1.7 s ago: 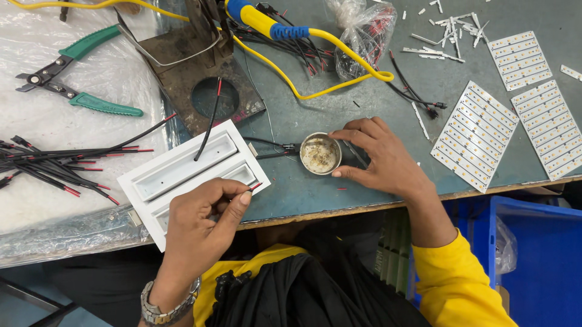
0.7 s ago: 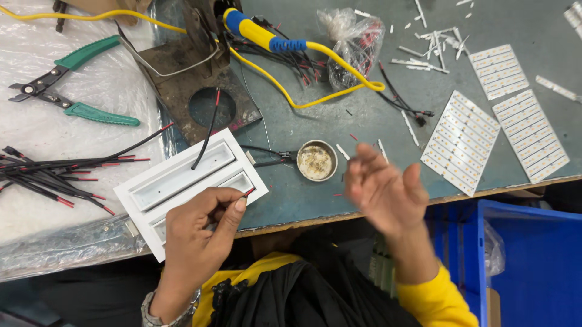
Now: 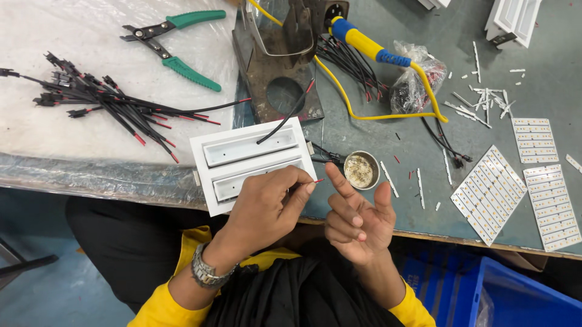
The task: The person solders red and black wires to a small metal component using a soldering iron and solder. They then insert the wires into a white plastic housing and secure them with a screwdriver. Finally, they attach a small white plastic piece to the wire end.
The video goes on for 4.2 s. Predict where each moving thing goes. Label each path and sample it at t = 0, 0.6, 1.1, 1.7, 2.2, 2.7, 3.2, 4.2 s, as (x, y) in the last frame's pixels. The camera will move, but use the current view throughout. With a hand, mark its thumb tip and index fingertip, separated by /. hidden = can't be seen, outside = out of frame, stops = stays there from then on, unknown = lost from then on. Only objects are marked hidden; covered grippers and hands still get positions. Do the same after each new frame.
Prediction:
right hand: (391, 183)/(327, 169) (390, 187)/(324, 173) (387, 187)/(322, 172) (390, 191)/(326, 175) (388, 188)/(325, 174) (387, 188)/(323, 177) stops

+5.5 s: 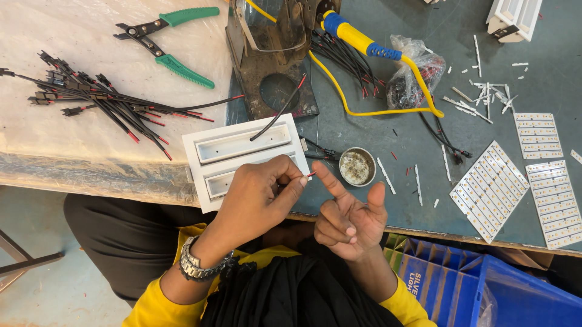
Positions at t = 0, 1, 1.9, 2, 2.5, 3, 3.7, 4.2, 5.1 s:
small round metal flux tin: (356, 166) (356, 166) (356, 166) (356, 166) (356, 166) (358, 174) (363, 159) (347, 146) (339, 152)
black-sleeved wire with red tip: (286, 182) (283, 181) (266, 191) (268, 192) (283, 197) (284, 198) (276, 183) stops
black-sleeved wire with red tip: (282, 111) (282, 111) (282, 111) (282, 111) (282, 111) (282, 111) (294, 128) (300, 148) (299, 149)
left hand: (302, 182)/(295, 182) (295, 183)/(290, 186) (290, 191)/(287, 188) (291, 192)/(288, 190) (302, 206)/(299, 202) (303, 207)/(300, 205) (309, 124)/(307, 121) (310, 150)/(305, 150) (313, 151)/(303, 152)
right hand: (386, 184)/(315, 167) (410, 196)/(400, 175) (379, 222)/(381, 218) (381, 223)/(384, 224) (345, 200)/(392, 159) (345, 197)/(390, 155) (344, 180)/(412, 141) (327, 167)/(392, 138) (323, 168)/(387, 160)

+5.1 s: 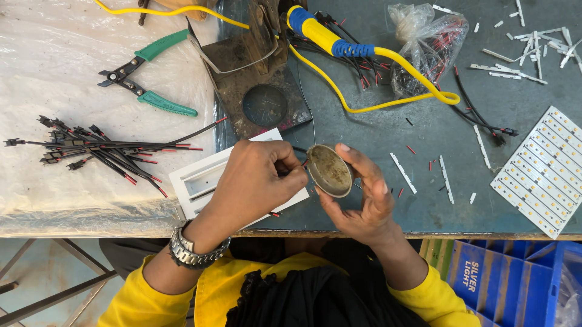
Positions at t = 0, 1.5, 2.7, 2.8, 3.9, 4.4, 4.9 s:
small round metal flux tin: (329, 171) (334, 175) (337, 170) (345, 166) (338, 172) (334, 178) (331, 179)
left hand: (301, 172)/(291, 174) (300, 170)/(290, 172) (300, 165)/(292, 167) (302, 165)/(291, 161) (293, 167)/(290, 169) stops
right hand: (321, 186)/(382, 183) (323, 190)/(386, 174) (328, 198)/(409, 148) (331, 195)/(419, 143) (328, 201)/(410, 143) (327, 206)/(405, 148) (325, 207)/(397, 147)

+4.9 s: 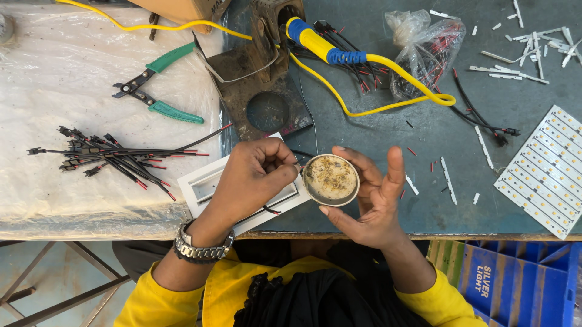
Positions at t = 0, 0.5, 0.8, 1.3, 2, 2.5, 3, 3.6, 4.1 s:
small round metal flux tin: (330, 180) (336, 172) (338, 172) (339, 169) (361, 155) (410, 151) (403, 156) (390, 174) (390, 174)
black-sleeved wire with red tip: (286, 170) (286, 169) (289, 169) (290, 172) (299, 145) (309, 123) (290, 120) (302, 114) (232, 173)
left hand: (294, 170)/(292, 172) (299, 172)/(297, 171) (301, 176)/(298, 171) (300, 179)/(298, 175) (310, 142)/(308, 145) (320, 121)/(315, 123) (303, 117)/(301, 115) (316, 109)/(314, 109) (238, 171)/(242, 160)
right hand: (325, 208)/(394, 149) (329, 203)/(398, 133) (334, 202)/(401, 129) (335, 197)/(398, 125) (349, 173)/(421, 113) (392, 149)/(465, 99) (387, 148)/(448, 94) (423, 157)/(429, 137) (460, 184)/(464, 181)

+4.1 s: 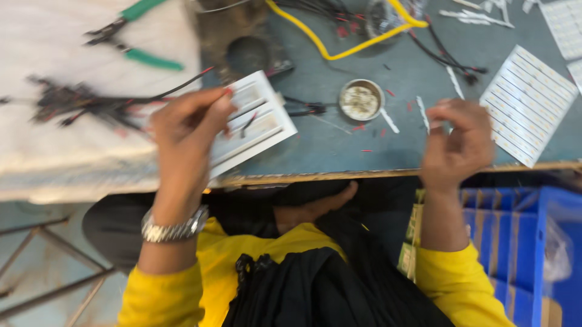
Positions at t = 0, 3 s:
right hand: (437, 113)/(441, 106) (472, 150)/(482, 140)

